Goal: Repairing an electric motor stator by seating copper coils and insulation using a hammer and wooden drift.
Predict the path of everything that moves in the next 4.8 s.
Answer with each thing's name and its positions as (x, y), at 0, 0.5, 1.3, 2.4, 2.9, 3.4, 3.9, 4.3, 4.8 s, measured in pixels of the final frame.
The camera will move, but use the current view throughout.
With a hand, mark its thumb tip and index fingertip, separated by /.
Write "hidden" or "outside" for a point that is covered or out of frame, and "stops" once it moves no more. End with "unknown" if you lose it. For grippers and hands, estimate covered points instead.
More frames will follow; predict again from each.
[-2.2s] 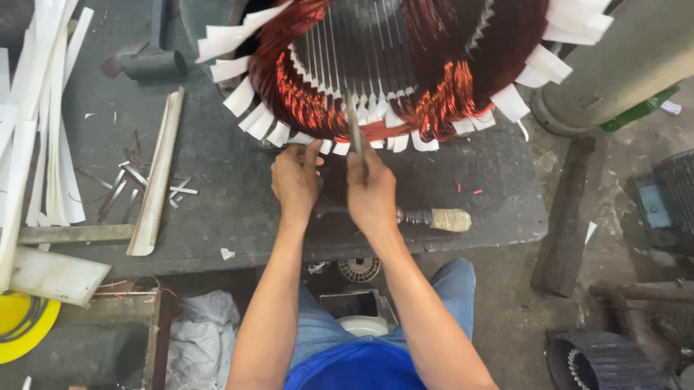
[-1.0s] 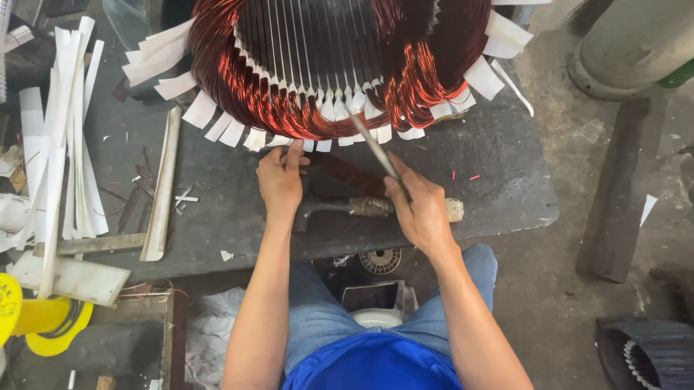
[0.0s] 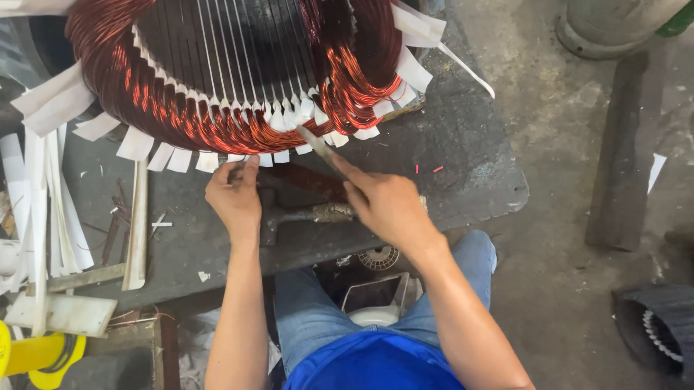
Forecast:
pale flat tapered drift stick: (334, 160) (368, 171) (381, 169) stops
left hand: (255, 158)/(249, 166) (255, 160)/(251, 166) (259, 167)/(259, 167) (271, 163)/(273, 167) (263, 163)/(267, 163) (259, 165)/(262, 165) (266, 164)/(268, 174) (265, 166)/(268, 173) (267, 170)/(268, 172)
right hand: (349, 185)/(334, 164) (383, 186)/(375, 167) (277, 114)/(277, 109) (280, 98)/(299, 106) (275, 107)/(275, 123) (268, 117)/(270, 110) (278, 127)/(263, 120) (277, 131)/(271, 130) (278, 132)/(267, 124)

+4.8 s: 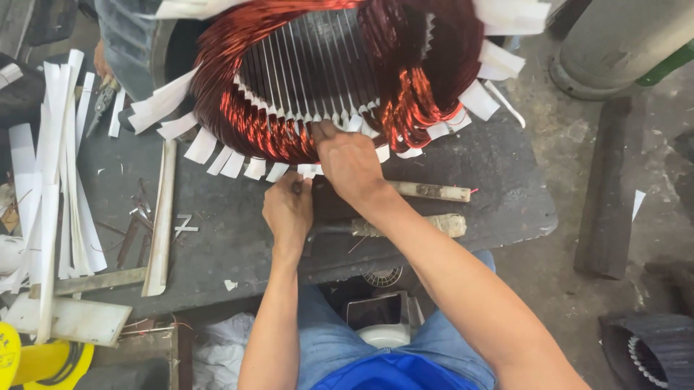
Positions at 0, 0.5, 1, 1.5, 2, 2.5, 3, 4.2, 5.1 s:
left hand: (305, 181)/(305, 183) (303, 181)/(298, 175) (308, 168)/(309, 179) (308, 169)/(310, 178) (308, 172)/(307, 178) (301, 168)/(302, 180) (301, 172)/(298, 176) (315, 211)/(310, 216) (306, 216)/(304, 217)
right hand: (326, 145)/(314, 136) (361, 225)/(351, 219) (349, 186)/(348, 179) (338, 148)/(315, 133) (337, 154)/(319, 138) (339, 151)/(320, 131) (323, 146)/(319, 145) (376, 210)/(369, 204) (378, 210)/(373, 206)

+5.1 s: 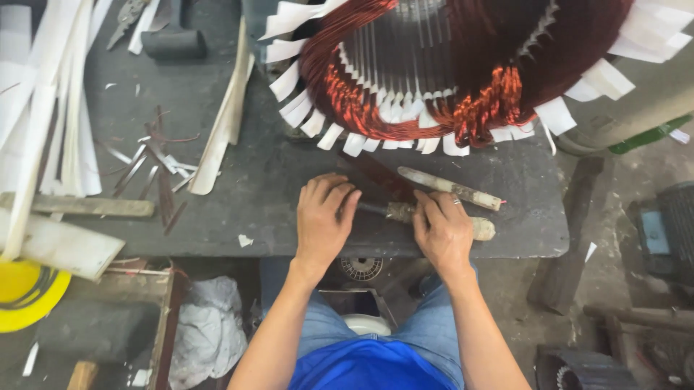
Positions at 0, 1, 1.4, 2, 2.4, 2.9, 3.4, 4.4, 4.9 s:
long folded cream insulation paper: (226, 114) (383, 213) (372, 232) (389, 214) (423, 268) (402, 192) (408, 183) (394, 91) (389, 88)
left hand: (357, 189)/(353, 190) (402, 299)/(395, 284) (368, 217)/(369, 201) (355, 193)/(363, 190) (420, 341)/(426, 336) (407, 258)/(420, 251) (366, 240)/(387, 215) (284, 171)/(284, 171) (284, 169)/(284, 171)
right hand: (422, 201)/(417, 196) (372, 269)/(389, 217) (392, 286)/(392, 245) (413, 261)/(410, 228) (472, 222)/(495, 192) (398, 159)/(408, 138) (393, 142)/(399, 119) (406, 31)/(391, 16) (396, 22)/(385, 10)

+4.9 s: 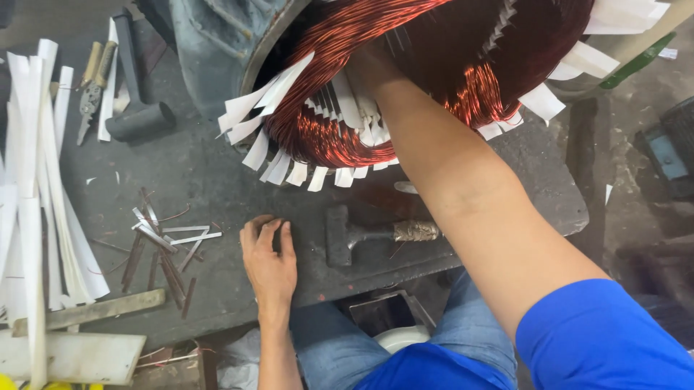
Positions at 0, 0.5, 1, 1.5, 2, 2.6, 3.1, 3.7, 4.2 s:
long folded cream insulation paper: (365, 106) (361, 103) (358, 77) (358, 66) (354, 70) stops
loose copper coil bundle: (438, 48) (438, 48) (438, 48) (438, 48) (438, 48) (387, 45) (366, 65) (360, 57) (353, 49)
left hand: (284, 222)/(284, 223) (283, 223)/(284, 224) (288, 231)/(287, 229) (288, 229)/(289, 228) (286, 230)/(288, 232) (427, 158)/(426, 121) (422, 146)/(409, 136) (409, 157)/(403, 137) (410, 150)/(389, 118)
right hand: (355, 41)/(341, 32) (346, 32)/(335, 26) (362, 136)/(352, 100) (359, 126)/(348, 97) (384, 191)/(370, 157) (458, 182)/(454, 179) (429, 140)/(419, 152) (449, 177)/(447, 171) (434, 173)/(428, 149)

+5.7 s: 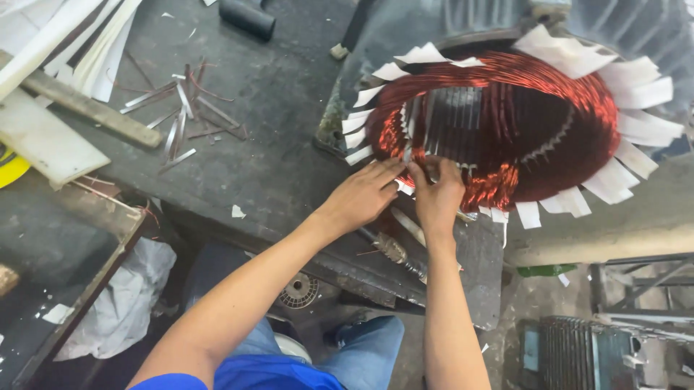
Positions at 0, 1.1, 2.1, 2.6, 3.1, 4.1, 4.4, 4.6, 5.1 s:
loose copper coil bundle: (420, 125) (424, 126) (431, 120) (430, 121) (434, 120) (426, 129) stops
left hand: (401, 192)/(396, 183) (394, 196)/(388, 190) (397, 195)/(393, 188) (398, 194)/(393, 188) (395, 196)/(391, 189) (395, 195)/(390, 191) (395, 195)/(390, 191) (396, 193)/(390, 191) (396, 194)/(386, 195)
right hand: (411, 165)/(425, 163) (411, 174)/(422, 169) (416, 174)/(424, 167) (416, 176)/(423, 169) (413, 162)/(419, 160) (449, 82)/(446, 89) (435, 82)/(435, 86) (424, 88)/(424, 91) (427, 113)/(429, 112)

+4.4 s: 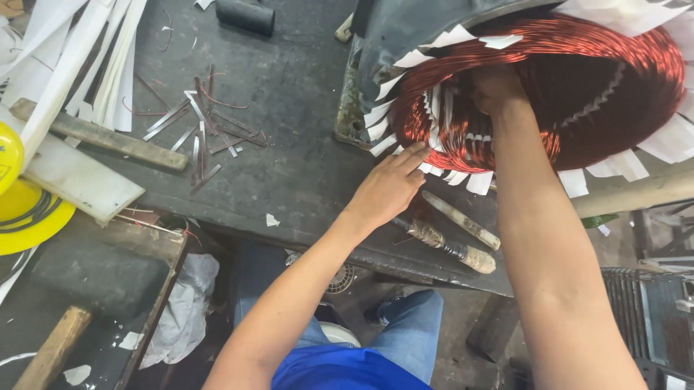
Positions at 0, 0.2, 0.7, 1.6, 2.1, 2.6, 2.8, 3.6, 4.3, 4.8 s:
loose copper coil bundle: (455, 108) (453, 108) (450, 110) (467, 94) (462, 89) (466, 89) (471, 87) (462, 100) (448, 110) (451, 105)
right hand: (453, 51)/(452, 55) (440, 60)/(441, 62) (447, 88)/(449, 86) (451, 121)/(466, 110) (435, 150)/(448, 124) (436, 125)/(448, 120) (452, 107)/(448, 116) (460, 102)/(463, 106) (453, 106)/(454, 115) (453, 107)/(449, 112)

